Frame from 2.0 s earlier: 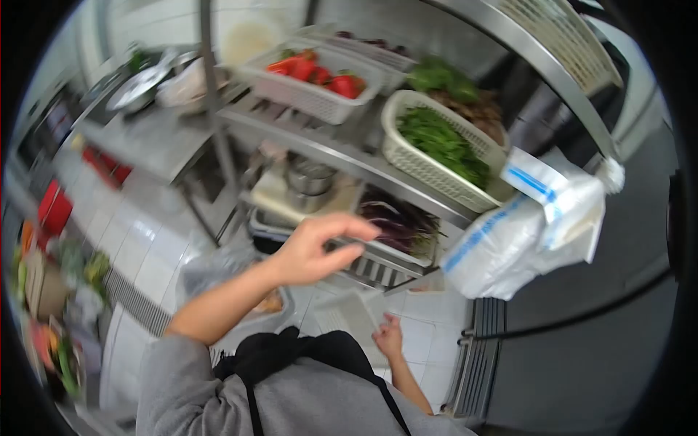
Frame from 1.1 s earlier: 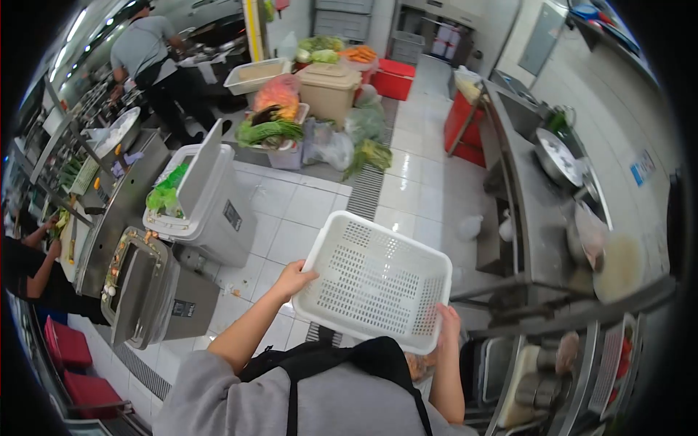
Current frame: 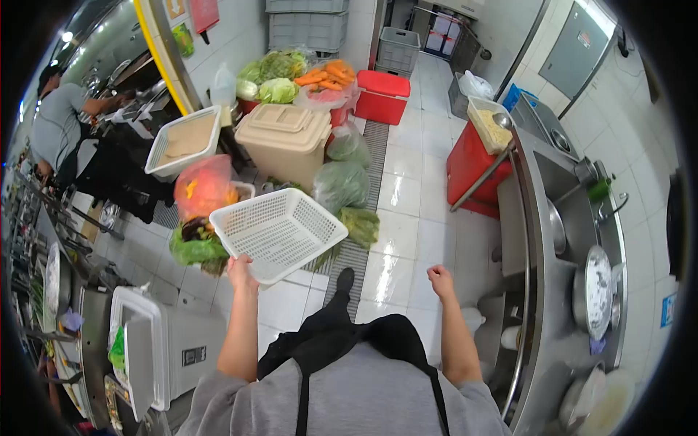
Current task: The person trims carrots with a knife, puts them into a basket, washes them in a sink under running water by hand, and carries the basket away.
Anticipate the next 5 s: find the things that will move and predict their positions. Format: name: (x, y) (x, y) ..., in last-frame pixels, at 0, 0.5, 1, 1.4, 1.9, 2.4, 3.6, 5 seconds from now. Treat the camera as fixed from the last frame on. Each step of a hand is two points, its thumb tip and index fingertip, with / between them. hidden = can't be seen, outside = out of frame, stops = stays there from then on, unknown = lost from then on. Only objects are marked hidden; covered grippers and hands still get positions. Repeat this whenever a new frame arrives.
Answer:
white perforated plastic basket: (278, 233) (386, 137) (409, 107) (411, 98) (406, 97) (381, 80) (376, 70) (376, 70)
pair of carrots: hidden hidden hidden (309, 80) (309, 80) (309, 80) (313, 71) (369, 53)
slim carrot: hidden hidden hidden (309, 74) (309, 74) (309, 74) (314, 75) (367, 70)
left hand: (249, 258)/(243, 248) (369, 125)/(366, 119) (406, 98)/(403, 94) (400, 77)/(397, 75) (378, 56)/(377, 60) (365, 69)/(364, 71) (315, 63)/(308, 73) (327, 83)/(322, 86)
right hand: (430, 270)/(431, 272) (453, 274)/(453, 277) (478, 145)/(479, 147) (444, 95)/(442, 98) (429, 91)/(429, 95) (396, 78)/(398, 81) (321, 68)/(318, 70) (358, 62)/(355, 60)

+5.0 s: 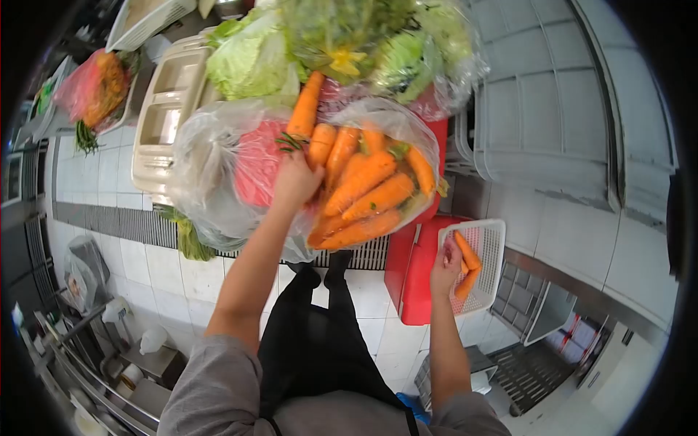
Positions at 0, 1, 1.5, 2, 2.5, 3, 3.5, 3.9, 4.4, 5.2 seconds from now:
clear plastic bag of carrots: (371, 183) (371, 183) (371, 183) (377, 168) (376, 167) (354, 172) (323, 146) (307, 161) stops
pair of thick carrots: (313, 131) (354, 273) (460, 280) (463, 280) (463, 280) (463, 280) (463, 280) (463, 280) hidden hidden
left hand: (313, 166)/(301, 153) (332, 289)/(333, 267) (407, 228)/(409, 201) (413, 178)/(409, 150) (411, 155)/(411, 142) (352, 110)/(353, 102) (251, 100)/(254, 97) (199, 178)/(198, 169) (239, 381)/(235, 377) (233, 424)/(232, 424)
right hand: (440, 249)/(448, 239) (362, 308)/(350, 273) (471, 288)/(470, 285) (412, 202)/(422, 176) (412, 202)/(419, 181) (359, 160)/(371, 136) (429, 153)/(431, 153) (440, 162)/(445, 156) (389, 212)/(394, 201) (365, 265)/(375, 268)

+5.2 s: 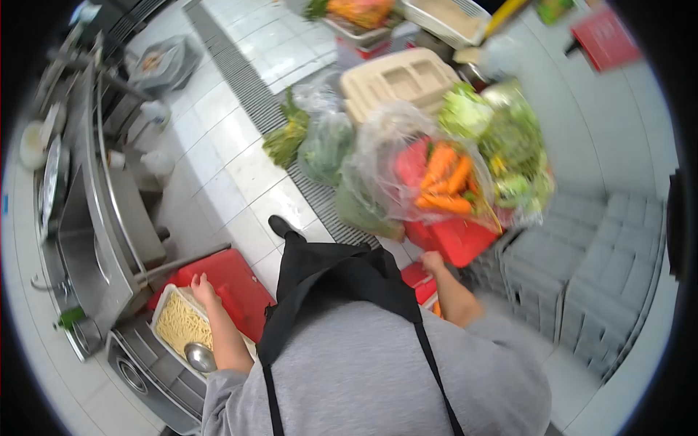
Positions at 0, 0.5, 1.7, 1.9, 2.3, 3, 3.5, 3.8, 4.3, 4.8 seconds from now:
long knife with yellow-brown handle: hidden hidden hidden hidden hidden outside hidden hidden outside (169, 84)
left hand: (204, 273)/(197, 273) (146, 180)/(143, 179) (148, 13)/(149, 13) outside outside outside unknown
right hand: (418, 254)/(419, 262) (348, 168)/(351, 170) (256, 60)/(261, 64) (259, 62)/(261, 66) outside (229, 0)/(227, 4) outside outside outside/(179, 1) (171, 91)/(170, 94)

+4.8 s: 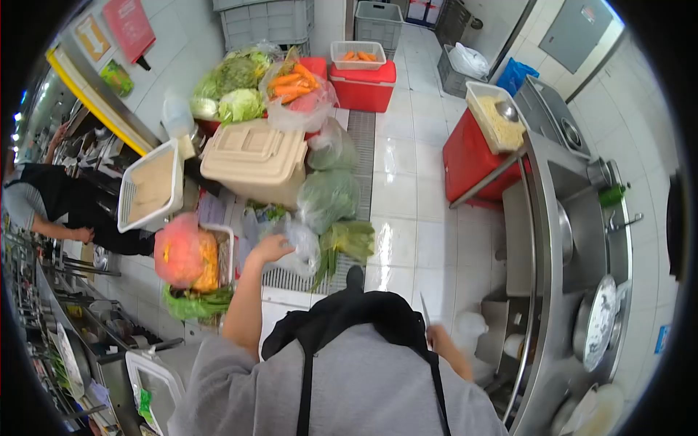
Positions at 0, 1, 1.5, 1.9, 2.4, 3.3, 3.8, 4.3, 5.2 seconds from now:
long knife with yellow-brown handle: (426, 318) (414, 66) (344, 34) (303, 38) (284, 35) (290, 35) (282, 37) (283, 36) (294, 31)
large carrot: hidden (283, 78) (283, 78) (280, 80) (295, 68) (286, 78) (283, 80) (286, 94) (324, 64)
left hand: (293, 248)/(286, 237) (320, 69)/(319, 72) (296, 79)/(292, 84) (287, 73)/(278, 81) (295, 54)/(291, 64) (279, 62)/(279, 67) (275, 58)/(276, 63) (277, 70)/(278, 74) (328, 39)/(316, 42)
right hand: (426, 332)/(429, 332) (423, 83)/(424, 82) (363, 47)/(363, 47) (325, 40)/(323, 41) (304, 36)/(304, 36) (304, 47)/(304, 48) (300, 47)/(301, 49) (300, 48)/(302, 49) (316, 38)/(310, 36)

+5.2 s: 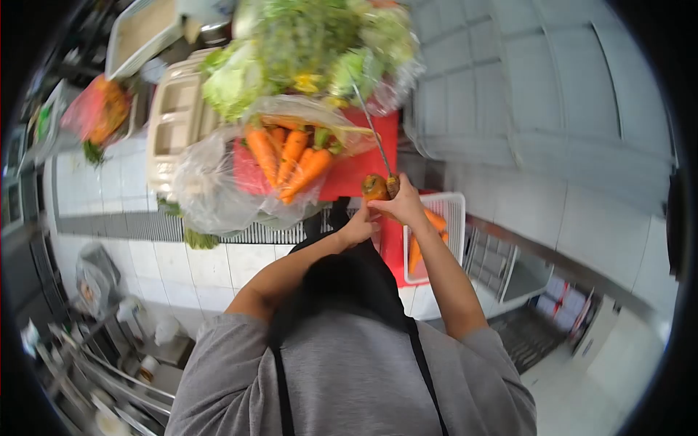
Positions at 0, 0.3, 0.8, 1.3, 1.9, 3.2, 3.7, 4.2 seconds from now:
long knife with yellow-brown handle: (380, 147) (407, 207) (425, 312) (409, 278) (378, 216) (330, 124) (425, 229) (447, 256)
large carrot: (374, 196) (398, 261) (438, 229) (438, 229) (438, 229) (438, 229) (438, 229) hidden
carrot with green stem: (291, 156) (291, 156) (293, 152) (296, 148) (295, 156) (308, 166) (386, 266) (441, 260)
left hand: (381, 224)/(380, 195) (406, 272)/(409, 258) (329, 135)/(328, 128) (304, 159)/(286, 145) (304, 163)/(306, 158) (308, 187)/(293, 168) (384, 271)/(373, 262) (319, 145)/(322, 137)
right hand: (372, 202)/(395, 182) (401, 260)/(421, 250) (421, 320)/(424, 327) (396, 290)/(408, 292) (377, 266)/(388, 262) (308, 174)/(322, 163) (388, 261)/(402, 256) (427, 287)/(439, 288)

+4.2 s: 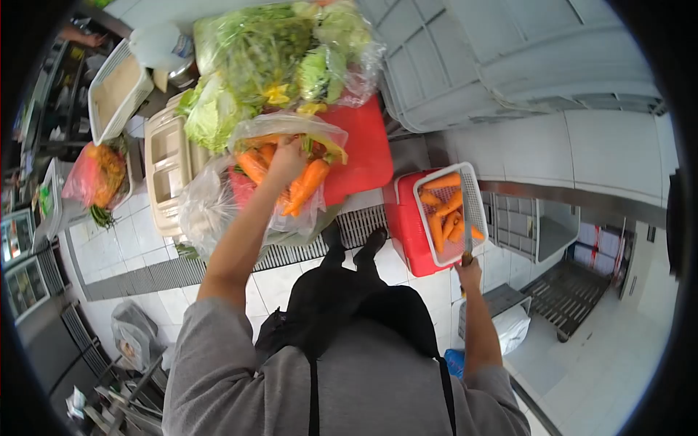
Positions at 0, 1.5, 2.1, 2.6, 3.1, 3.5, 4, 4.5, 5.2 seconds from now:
long knife with yellow-brown handle: (467, 227) (285, 166) (300, 141) (439, 260) (445, 299) (410, 210) (308, 172) (294, 157) (299, 136)
carrot with green stem: (294, 174) (271, 169) (246, 166) (411, 222) (430, 228) stops
thick carrot with green stem: (308, 185) (308, 185) (308, 185) (308, 185) (303, 181) (302, 154) (286, 183) (270, 164) (259, 159)
left hand: (304, 150)/(305, 142) (272, 182)/(260, 178) (247, 163)/(250, 162) (420, 212)/(421, 206) (309, 169)/(293, 163) (312, 162)/(286, 151) (290, 193)/(280, 186) (270, 184)/(252, 173) (266, 176)/(250, 159)
right hand: (455, 264)/(468, 262) (314, 194)/(328, 180) (317, 176)/(332, 165) (431, 296)/(438, 300) (434, 326)/(438, 333) (414, 258)/(426, 255) (336, 209)/(351, 199) (325, 183)/(332, 173) (324, 165)/(332, 155)

